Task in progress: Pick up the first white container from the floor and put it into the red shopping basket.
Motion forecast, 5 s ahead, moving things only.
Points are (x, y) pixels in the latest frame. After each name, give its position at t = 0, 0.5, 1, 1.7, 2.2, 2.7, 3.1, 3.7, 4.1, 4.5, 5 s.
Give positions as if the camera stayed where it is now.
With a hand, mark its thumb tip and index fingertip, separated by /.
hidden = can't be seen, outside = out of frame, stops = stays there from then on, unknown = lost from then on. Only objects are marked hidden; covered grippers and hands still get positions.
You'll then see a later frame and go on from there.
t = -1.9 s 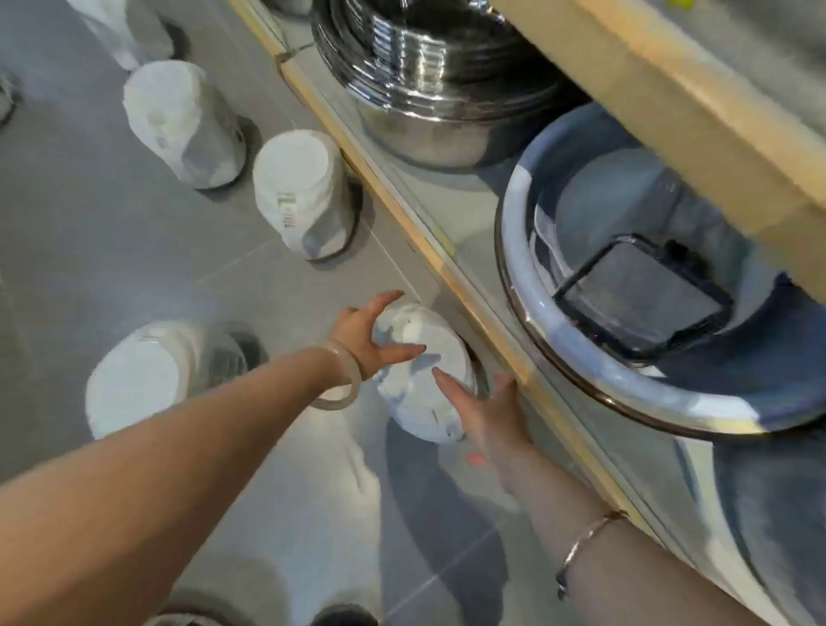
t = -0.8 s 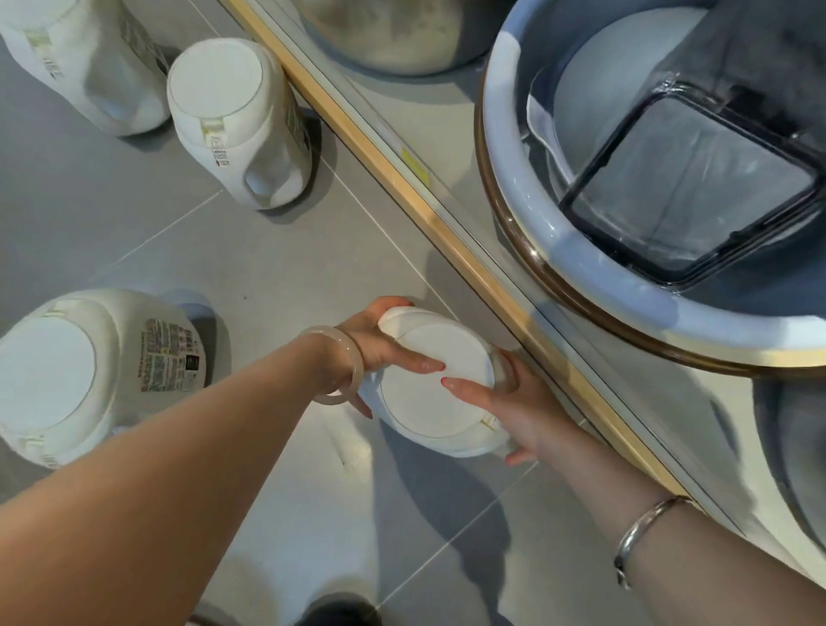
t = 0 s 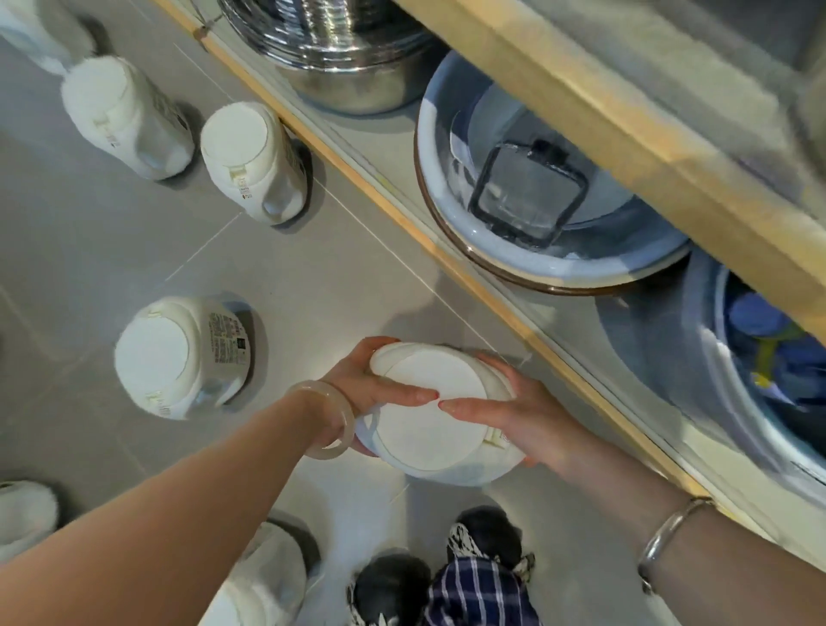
white plastic container: (441, 413) outside hidden hidden hidden hidden outside outside outside hidden hidden
left hand: (431, 400)/(409, 348) outside/(742, 612) unknown
right hand: (441, 405)/(458, 355) outside unknown

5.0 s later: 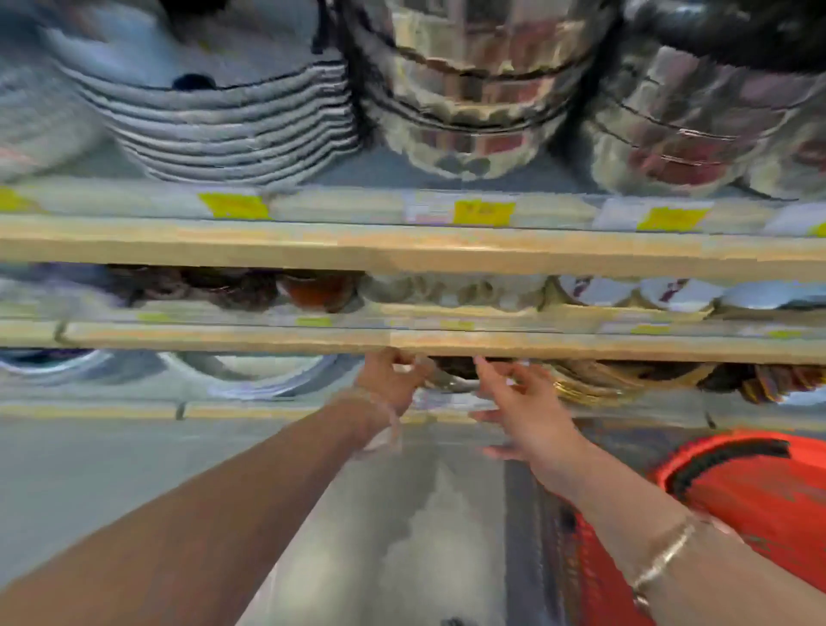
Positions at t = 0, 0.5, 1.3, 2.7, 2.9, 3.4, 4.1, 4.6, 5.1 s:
left hand: (432, 361)/(420, 369) outside outside outside outside outside outside unknown
right hand: (479, 358)/(481, 372) outside outside outside outside outside outside unknown

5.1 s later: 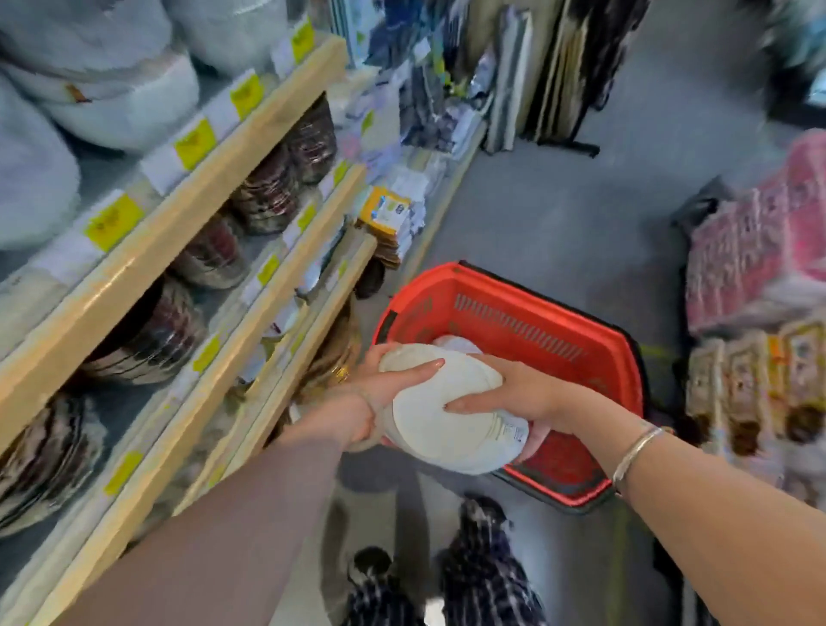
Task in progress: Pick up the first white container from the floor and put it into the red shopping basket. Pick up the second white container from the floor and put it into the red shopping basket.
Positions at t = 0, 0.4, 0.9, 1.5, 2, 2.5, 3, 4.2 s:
white plastic container: (452, 408) (546, 349) (542, 388) (528, 391) (527, 383) (528, 362) hidden hidden
left hand: (442, 358)/(410, 345) (539, 318)/(506, 308) (538, 367)/(517, 361) (525, 374)/(507, 365) (526, 371)/(506, 362) (466, 342)/(457, 338) (211, 585)/(203, 592) unknown
right hand: (447, 407)/(449, 367) (546, 347)/(542, 320) (541, 385)/(544, 369) (532, 392)/(533, 377) (531, 375)/(545, 372) (476, 332)/(483, 333) (219, 548)/(256, 545) unknown

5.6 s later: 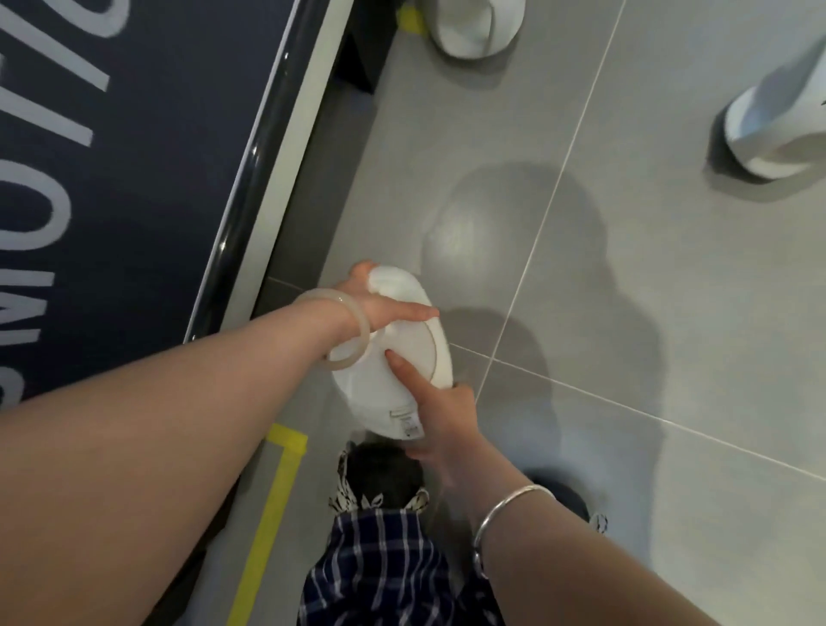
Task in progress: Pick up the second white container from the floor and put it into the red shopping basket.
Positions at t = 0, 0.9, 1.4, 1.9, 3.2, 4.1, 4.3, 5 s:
white plastic container: (392, 354) (554, 465) hidden hidden hidden outside outside outside
left hand: (440, 311)/(379, 264) (580, 435)/(526, 363) unknown
right hand: (381, 353)/(421, 373) (585, 456)/(581, 428) unknown

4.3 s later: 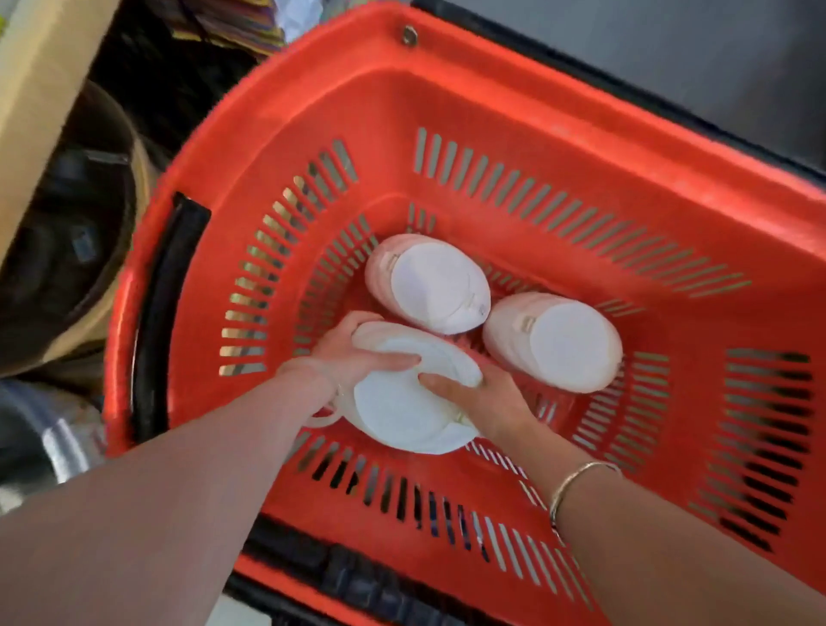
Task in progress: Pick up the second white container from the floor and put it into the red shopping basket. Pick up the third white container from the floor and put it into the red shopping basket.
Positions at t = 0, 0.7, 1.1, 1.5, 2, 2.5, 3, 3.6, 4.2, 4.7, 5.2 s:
white plastic container: (409, 387) (398, 360) (388, 352) (372, 371) stops
left hand: (415, 360)/(390, 320) (403, 353)/(371, 305) (369, 328)/(330, 296) (89, 459)/(46, 443) unknown
right hand: (414, 377)/(434, 373) (408, 362)/(416, 348) (402, 338)/(436, 338) (118, 410)/(166, 491) unknown

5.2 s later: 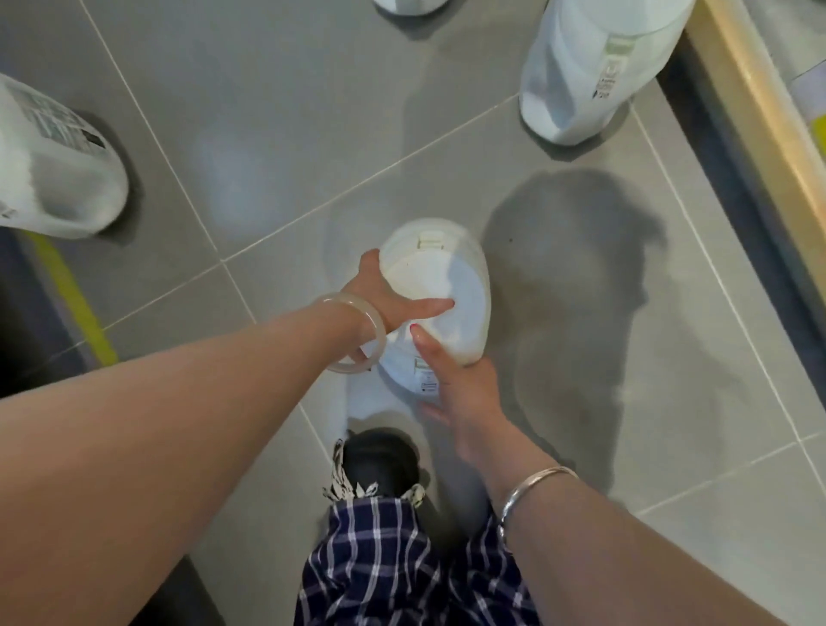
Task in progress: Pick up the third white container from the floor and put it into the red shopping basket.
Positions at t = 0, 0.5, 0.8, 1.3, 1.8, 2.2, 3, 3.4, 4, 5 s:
white plastic container: (431, 305) (466, 309) (470, 337) (640, 524) hidden hidden hidden hidden hidden outside
left hand: (453, 298)/(389, 257) (474, 286)/(447, 239) (471, 315)/(442, 274) outside/(638, 351) unknown
right hand: (409, 333)/(426, 333) (482, 320)/(511, 300) (490, 340)/(518, 321) unknown

